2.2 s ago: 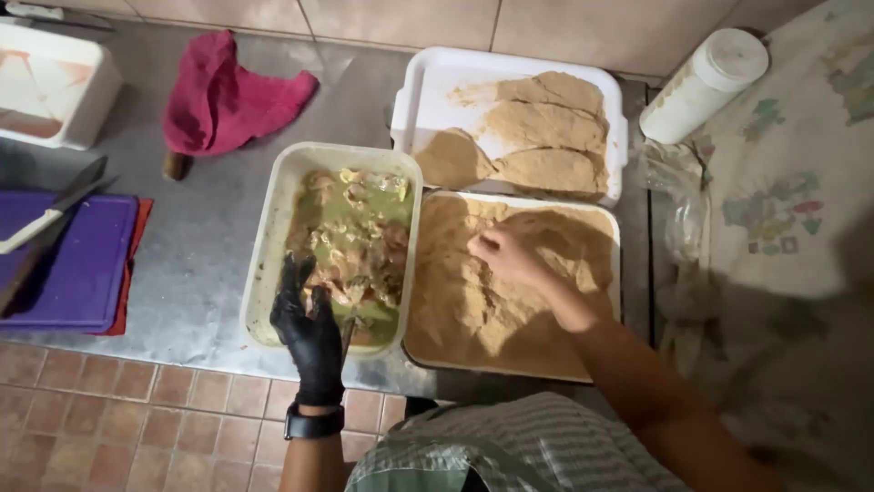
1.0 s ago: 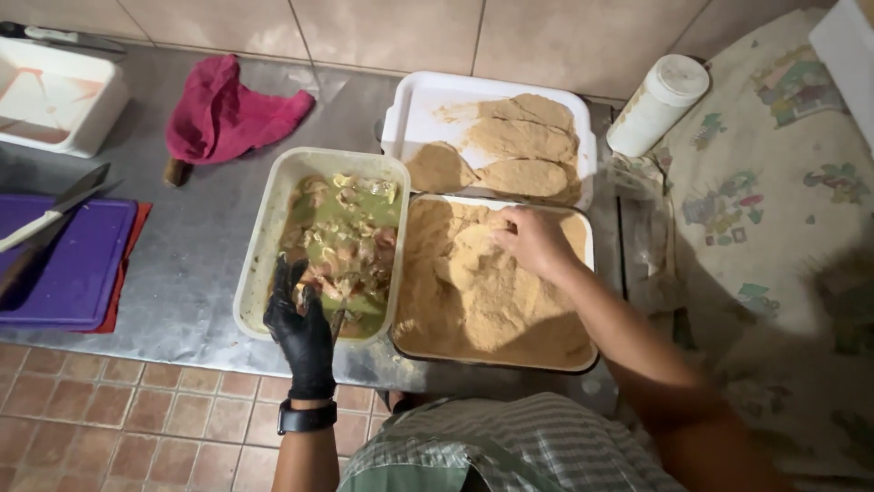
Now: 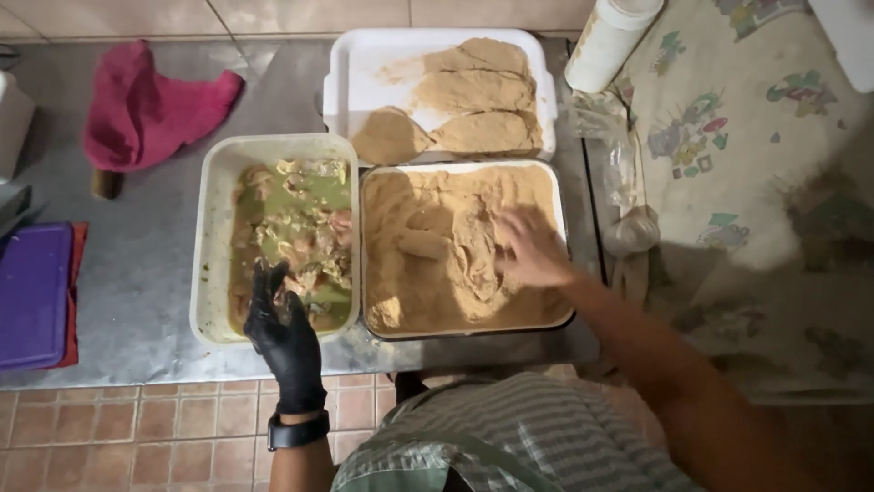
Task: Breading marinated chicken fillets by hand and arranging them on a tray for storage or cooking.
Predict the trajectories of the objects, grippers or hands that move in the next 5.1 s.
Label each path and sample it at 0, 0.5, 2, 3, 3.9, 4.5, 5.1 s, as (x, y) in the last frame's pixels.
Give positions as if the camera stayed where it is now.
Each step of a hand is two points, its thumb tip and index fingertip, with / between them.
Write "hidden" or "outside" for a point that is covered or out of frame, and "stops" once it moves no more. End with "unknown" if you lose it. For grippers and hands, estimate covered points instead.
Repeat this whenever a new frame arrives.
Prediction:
left hand: (297, 280)/(275, 261) (349, 267)/(343, 239) (492, 261)/(484, 256) (449, 303)/(429, 267) (519, 232)/(510, 179) (533, 260)/(533, 213) (426, 245)/(432, 225)
right hand: (490, 257)/(489, 222) (501, 252)/(504, 247) (525, 294)/(519, 278) (531, 288)/(524, 276) (532, 286)/(526, 276) (539, 266)/(535, 260) (479, 243)/(484, 226)

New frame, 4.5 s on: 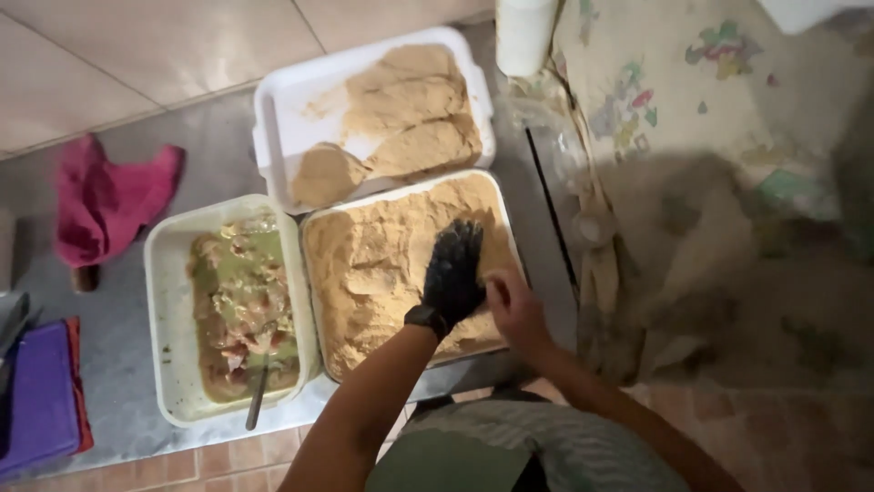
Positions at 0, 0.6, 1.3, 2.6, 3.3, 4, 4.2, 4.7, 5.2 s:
breaded chicken fillet: hidden (435, 260) (410, 272) hidden hidden (429, 258) (434, 251) (431, 261) hidden
left hand: (494, 273)/(480, 226) (390, 273)/(390, 253) (361, 299)/(357, 277) (467, 246)/(477, 205) (460, 313)/(479, 242) (359, 310)/(357, 294) (350, 308)/(348, 292) (347, 323)/(346, 308) (370, 299)/(373, 274)
right hand: (490, 286)/(487, 278) (429, 270)/(437, 247) (404, 361)/(395, 295) (480, 350)/(479, 326) (470, 309)/(472, 299) (436, 253)/(451, 240) (434, 242)/(428, 215) (441, 325)/(453, 259) (422, 255)/(415, 232)

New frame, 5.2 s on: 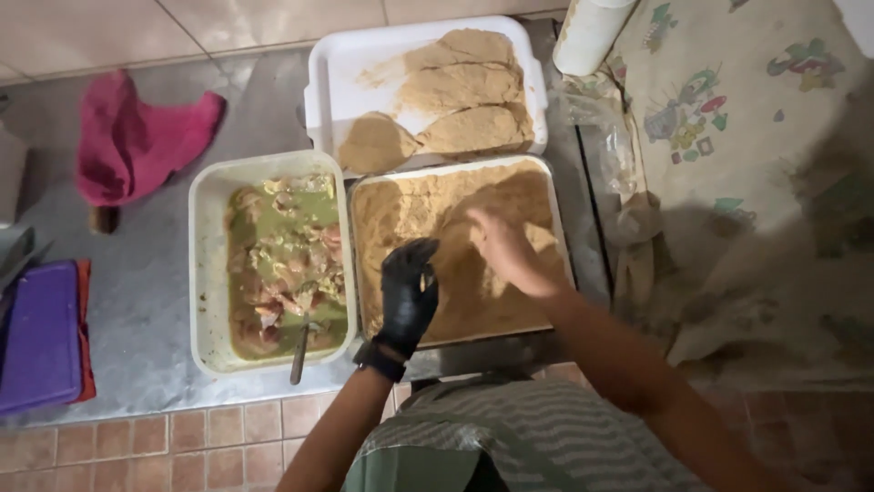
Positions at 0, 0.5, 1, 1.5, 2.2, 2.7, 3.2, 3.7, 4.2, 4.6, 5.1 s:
breaded chicken fillet: hidden hidden hidden hidden (493, 238) (457, 252) (457, 252) hidden hidden hidden hidden
left hand: (426, 267)/(436, 242) (528, 220)/(531, 186) (522, 243)/(529, 200) (523, 256)/(523, 208) (396, 268)/(383, 243) (387, 286)/(375, 261) (408, 279)/(403, 257) (516, 224)/(521, 200) (533, 240)/(539, 194) (508, 288)/(514, 232) (468, 224)/(460, 189)
right hand: (472, 235)/(466, 211) (533, 298)/(529, 286) (526, 300)/(526, 283) (525, 257)/(525, 254) (500, 220)/(515, 212) (462, 339)/(472, 275) (470, 263)/(462, 253) (520, 297)/(522, 278) (524, 317)/(521, 296) (505, 329)/(504, 306) (479, 299)/(483, 278)

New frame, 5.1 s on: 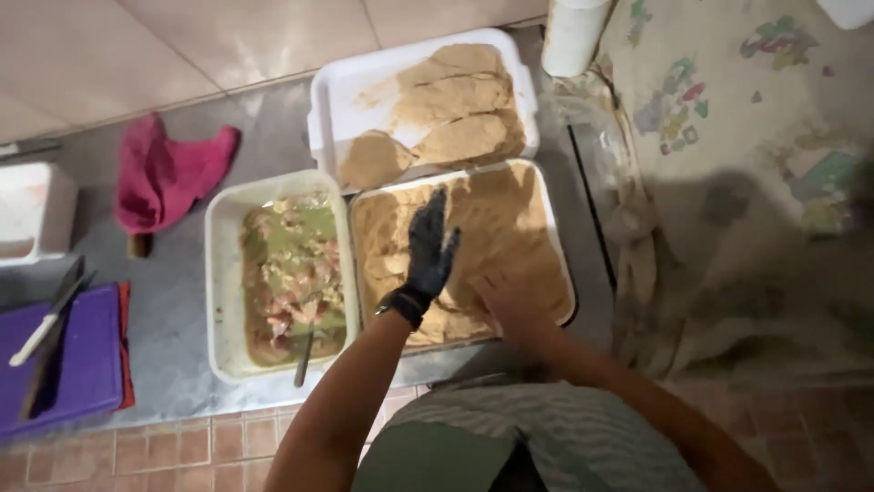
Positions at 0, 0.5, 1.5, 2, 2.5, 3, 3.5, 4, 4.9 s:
breaded chicken fillet: hidden (453, 245) (459, 81) (389, 38) (456, 79) stops
breaded chicken fillet: hidden hidden hidden hidden hidden hidden (439, 264) (437, 254) (453, 283)
left hand: (457, 228)/(446, 195) (318, 283)/(307, 260) (332, 297)/(297, 275) unknown
right hand: (474, 301)/(476, 280) (470, 271)/(461, 251) (476, 52)/(474, 42) (405, 19)/(411, 4) (493, 71)/(498, 67) (403, 241)/(404, 215) (438, 275)/(433, 251) (450, 249)/(464, 231) (461, 269)/(473, 230)

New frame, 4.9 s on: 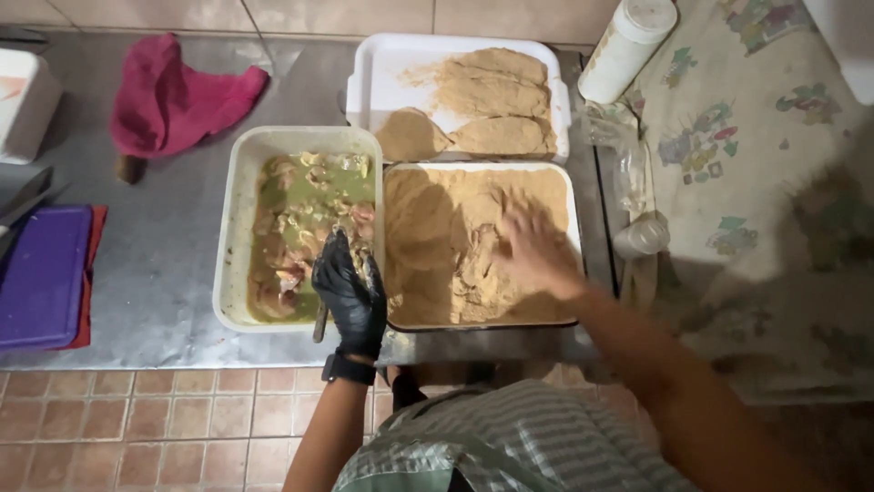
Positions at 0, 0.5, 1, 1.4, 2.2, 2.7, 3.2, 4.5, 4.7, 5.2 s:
breaded chicken fillet: (481, 260) (481, 260) hidden hidden hidden hidden (472, 236) hidden hidden hidden
left hand: (369, 256)/(341, 233) (385, 253)/(361, 225) (513, 214)/(515, 185) (515, 225)/(526, 194) (524, 262)/(532, 218) (510, 253)/(521, 216) (378, 213)/(357, 189) (450, 211)/(442, 182) (515, 210)/(524, 186) (561, 230)/(578, 190)
right hand: (481, 254)/(497, 220) (497, 261)/(484, 246) (520, 264)/(521, 248) (530, 295)/(527, 279) (525, 300)/(524, 280) (522, 246)/(527, 236) (473, 233)/(478, 211) (482, 218)/(486, 208) (502, 262)/(509, 228) (528, 325)/(526, 302)

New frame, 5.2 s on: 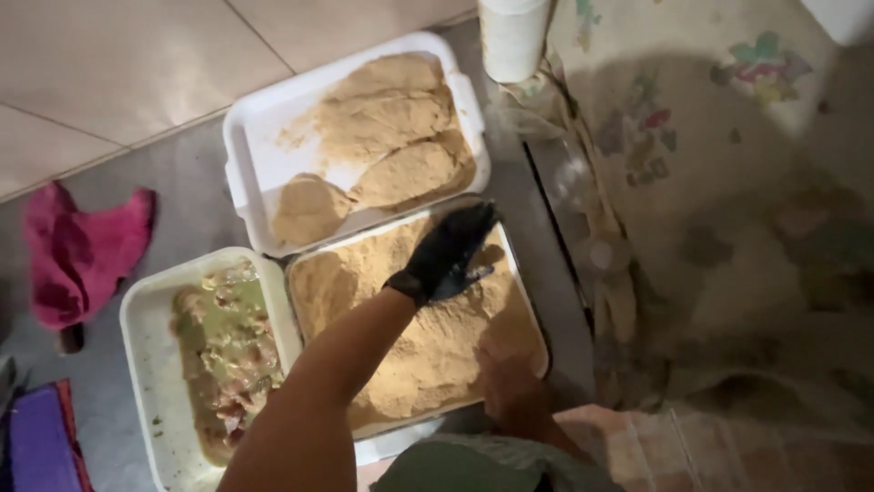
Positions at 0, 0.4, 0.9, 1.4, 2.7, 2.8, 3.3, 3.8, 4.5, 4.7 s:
left hand: (495, 261)/(496, 214) (501, 282)/(495, 229) (513, 300)/(500, 251) (437, 297)/(416, 262) (280, 370)/(239, 361) (282, 366)/(244, 356) (452, 260)/(448, 231) (463, 282)/(464, 238) (460, 313)/(463, 270) (464, 340)/(458, 284)
right hand: (489, 378)/(480, 353) (482, 363)/(474, 339) (495, 359)/(479, 344) (451, 245)/(463, 225) (446, 289)/(442, 275) (428, 314)/(415, 300) (472, 331)/(471, 313) (484, 359)/(474, 341) (480, 358)/(473, 342) (477, 361)/(470, 345)

